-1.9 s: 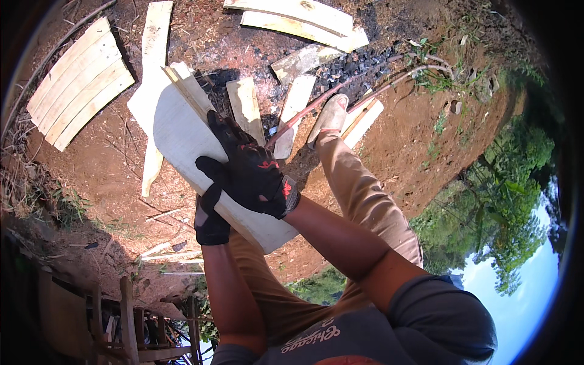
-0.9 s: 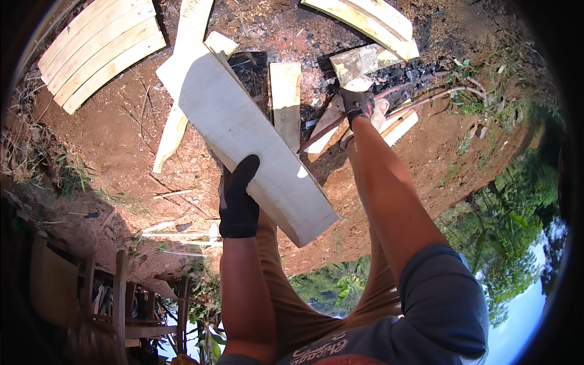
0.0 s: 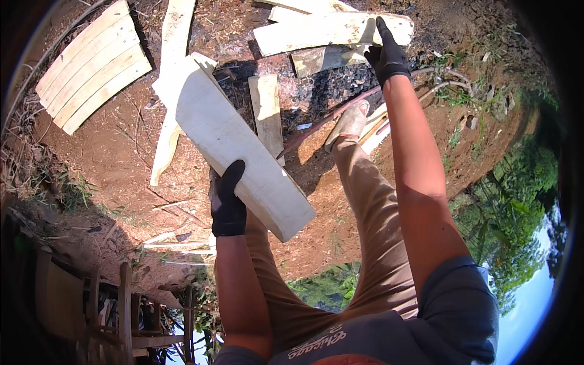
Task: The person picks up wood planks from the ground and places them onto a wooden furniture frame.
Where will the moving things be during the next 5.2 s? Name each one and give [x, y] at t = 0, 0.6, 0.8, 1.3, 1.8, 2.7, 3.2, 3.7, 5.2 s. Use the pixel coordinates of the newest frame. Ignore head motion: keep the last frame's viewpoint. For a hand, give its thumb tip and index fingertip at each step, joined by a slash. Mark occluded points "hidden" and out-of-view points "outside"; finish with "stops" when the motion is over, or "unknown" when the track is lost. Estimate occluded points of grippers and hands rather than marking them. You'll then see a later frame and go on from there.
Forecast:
stack of pale wood planks: [237, 149] [214, 161] [208, 164] [229, 155] [254, 141] [292, 119] [259, 132] [234, 130] [233, 142]
short pale wood plank: [333, 32] [320, 14] stops
short pale wood plank: [267, 114] [265, 116] [266, 122] [299, 122] [295, 91] stops
short pale wood plank: [377, 137] [377, 137] [377, 137] [377, 137] [377, 137] [384, 156] [356, 119] [291, 115] [291, 115]
short pale wood plank: [374, 120] [374, 120] [374, 120] [374, 120] [374, 120] [374, 120] [374, 120] [374, 120] [340, 87]
left hand: [234, 164]/[233, 151] [219, 171]/[213, 159] [210, 175]/[205, 165] [232, 170]/[223, 159] [249, 157]/[245, 148] [288, 142]/[282, 137] [251, 151]/[251, 149] [232, 151]/[235, 147] [226, 165]/[230, 159]
right hand: [377, 23]/[373, 32] [251, 121]/[276, 114] [253, 120]/[276, 111] [304, 117]/[299, 114] [356, 130]/[358, 133] [383, 160]/[377, 160] [354, 111]/[342, 110] [317, 124]/[325, 127] [347, 99]/[348, 89]

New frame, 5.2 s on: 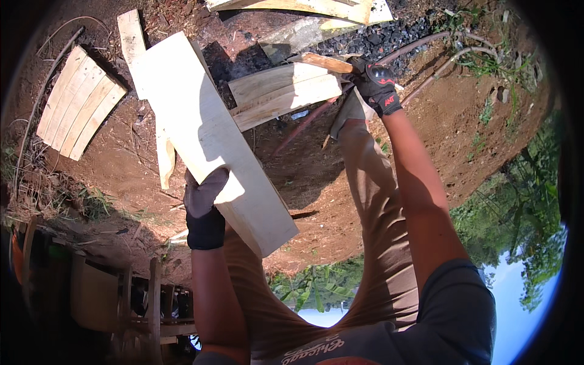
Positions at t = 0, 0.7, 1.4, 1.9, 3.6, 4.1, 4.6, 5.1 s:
stack of pale wood planks: [212, 146] [193, 163] [173, 166] [177, 162] [171, 294] [194, 300] stops
short pale wood plank: [327, 63] outside [291, 65] [219, 45] [217, 60] stops
left hand: [204, 173]/[213, 164] [204, 184]/[199, 164] [179, 183]/[178, 170] [183, 179]/[182, 166] [179, 310]/[176, 291] [207, 309]/[208, 295] [211, 316]/[199, 296] [214, 313]/[205, 297]
right hand: [349, 76]/[349, 64] outside [307, 55]/[301, 42] [222, 56]/[206, 34] [373, 300]/[377, 293] [476, 306]/[475, 294] [451, 272]/[447, 268] [426, 261]/[422, 257]

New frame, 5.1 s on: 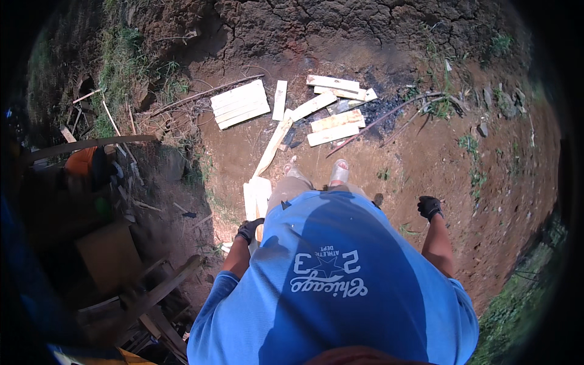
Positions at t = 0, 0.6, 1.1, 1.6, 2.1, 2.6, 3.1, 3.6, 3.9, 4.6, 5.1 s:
stack of pale wood planks: [258, 208] [266, 228] [254, 212] [266, 208] [268, 217] [266, 215] [259, 217] hidden hidden hidden [229, 250]
left hand: [263, 224]/[259, 223] [274, 242]/[270, 245] [260, 228]/[243, 216] [265, 224]/[253, 206] [267, 224]/[257, 215] [271, 226]/[257, 215] [268, 227]/[251, 214] unknown
right hand: [419, 197]/[417, 199] [417, 192]/[416, 194] [384, 195]/[387, 193] [388, 248]/[389, 250] [391, 239]/[390, 241] [394, 231]/[394, 229] [384, 242]/[386, 242] [382, 212]/[386, 209] [370, 159]/[374, 158] [233, 135]/[235, 136] [249, 132]/[251, 127]

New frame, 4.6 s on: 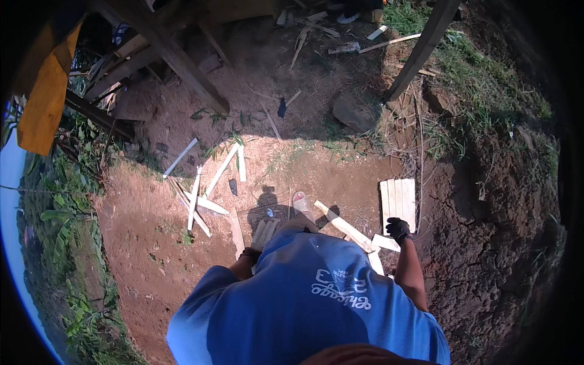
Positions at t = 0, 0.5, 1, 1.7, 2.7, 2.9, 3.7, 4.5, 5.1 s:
stack of pale wood planks: hidden [257, 189] [258, 145] [251, 18] outside outside outside stops
right hand: [391, 228]/[389, 226] [388, 244]/[392, 246] [394, 197]/[395, 197] [286, 11]/[280, 18] outside outside outside outside outside

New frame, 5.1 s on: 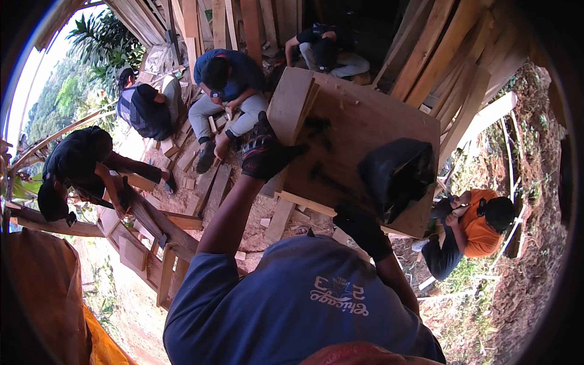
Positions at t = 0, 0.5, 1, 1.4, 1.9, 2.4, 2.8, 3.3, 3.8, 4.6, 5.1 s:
single flat wood plank: [286, 114] [282, 113] [282, 207] [319, 280] [289, 302] [267, 305] [238, 302] [242, 273] [249, 280] [207, 280] [205, 255]
left hand: [300, 149]/[260, 112] [285, 148]/[248, 113] [276, 215]/[266, 197] [314, 291]/[318, 275] [287, 296]/[303, 289] [264, 304]/[269, 289] [239, 314]/[249, 302] [240, 325]/[225, 321] [233, 335]/[219, 334] [244, 299]/[235, 295] [221, 318]/[216, 317]
right hand: [336, 221]/[340, 207] [381, 237]/[379, 226] [389, 260]/[385, 254] [371, 285]/[364, 279] [336, 313]/[325, 301] [312, 317]/[300, 301] [285, 311]/[274, 303] [273, 290]/[269, 285] [272, 291]/[281, 280] [222, 293]/[215, 285] [214, 256]/[216, 260]

